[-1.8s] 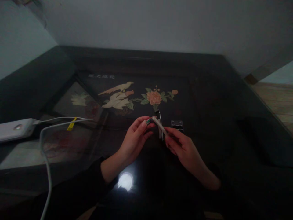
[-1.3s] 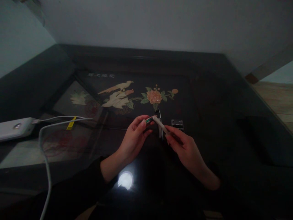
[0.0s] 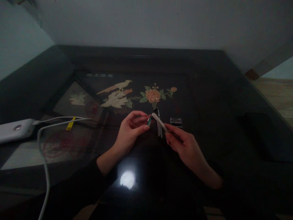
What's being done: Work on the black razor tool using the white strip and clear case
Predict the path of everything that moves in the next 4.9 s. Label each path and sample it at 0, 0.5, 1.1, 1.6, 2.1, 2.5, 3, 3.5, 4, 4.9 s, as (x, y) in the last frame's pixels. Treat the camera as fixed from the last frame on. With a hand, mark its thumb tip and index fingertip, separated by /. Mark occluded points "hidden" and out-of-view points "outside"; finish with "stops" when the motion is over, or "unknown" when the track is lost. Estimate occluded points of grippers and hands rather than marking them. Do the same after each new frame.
white flat strip: (160, 122) (160, 122) (158, 122) (158, 122) (154, 124) (155, 124) (156, 123) (153, 127) (156, 123) (156, 124)
right hand: (164, 134)/(159, 126) (166, 133)/(159, 126) (164, 132)/(156, 127) (163, 134)/(156, 125) (161, 137)/(154, 127) (162, 135)/(155, 126) (161, 135)/(155, 128) (159, 138)/(151, 135) (161, 135)/(155, 130) (161, 136)/(154, 132)

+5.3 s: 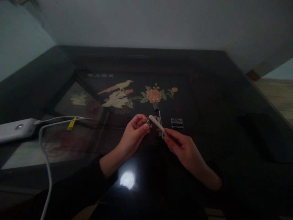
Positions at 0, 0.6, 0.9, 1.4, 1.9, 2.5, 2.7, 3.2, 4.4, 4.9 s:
right hand: (163, 136)/(157, 131) (163, 136)/(156, 131) (163, 135)/(157, 130) (160, 139)/(152, 135) (163, 135)/(157, 131) (162, 137)/(155, 133) (164, 135)/(157, 130) (160, 141)/(152, 136) (161, 139)/(153, 135) (162, 138)/(154, 134)

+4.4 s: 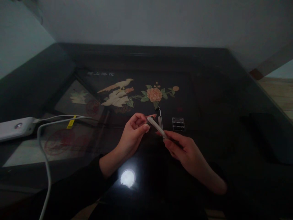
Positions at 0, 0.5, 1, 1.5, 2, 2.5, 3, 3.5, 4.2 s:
white flat strip: (157, 126) (157, 125) (157, 125) (160, 123) (157, 126) (159, 124) (158, 125) (158, 127) (162, 122)
right hand: (162, 139)/(154, 135) (163, 138)/(155, 134) (162, 138)/(155, 133) (166, 136)/(158, 130) (164, 138)/(156, 132) (165, 138)/(157, 132) (165, 138)/(157, 132) (163, 139)/(155, 134) (167, 135)/(161, 128)

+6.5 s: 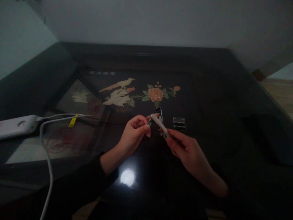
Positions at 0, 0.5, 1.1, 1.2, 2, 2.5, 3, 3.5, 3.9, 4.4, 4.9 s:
white flat strip: (160, 124) (159, 125) (159, 126) (157, 128) (159, 125) (158, 127) (160, 124) (158, 127) (162, 123) (156, 130) (162, 122)
right hand: (165, 137)/(157, 132) (164, 139)/(156, 134) (164, 140)/(155, 134) (163, 141)/(154, 136) (165, 138)/(157, 132) (164, 139)/(156, 133) (166, 137)/(158, 131) (163, 140)/(155, 134) (167, 135)/(161, 129) (162, 142)/(153, 138) (168, 135)/(161, 129)

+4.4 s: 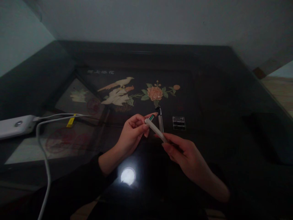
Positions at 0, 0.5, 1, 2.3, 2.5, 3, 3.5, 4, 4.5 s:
white flat strip: (155, 130) (161, 122) (155, 129) (159, 124) (160, 123) (162, 122) (163, 121) (157, 126) (163, 120)
right hand: (161, 142)/(152, 138) (167, 134)/(160, 129) (161, 143)/(152, 138) (165, 137)/(157, 131) (166, 135)/(159, 130) (168, 135)/(160, 128) (169, 134)/(162, 126) (164, 139)/(154, 134) (169, 133)/(162, 126)

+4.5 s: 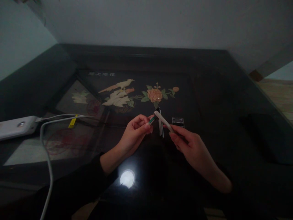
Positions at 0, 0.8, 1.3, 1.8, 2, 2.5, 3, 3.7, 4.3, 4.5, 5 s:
white flat strip: (163, 121) (161, 123) (159, 124) (161, 123) (164, 121) (157, 127) (163, 122) (158, 126) (162, 122) (159, 124) (160, 125)
right hand: (169, 133)/(162, 127) (167, 135)/(159, 131) (165, 138)/(157, 132) (167, 136)/(159, 131) (168, 132)/(162, 127) (164, 140)/(154, 134) (168, 134)/(162, 128) (164, 139)/(155, 135) (168, 135)/(162, 128) (165, 138)/(157, 133) (165, 137)/(157, 133)

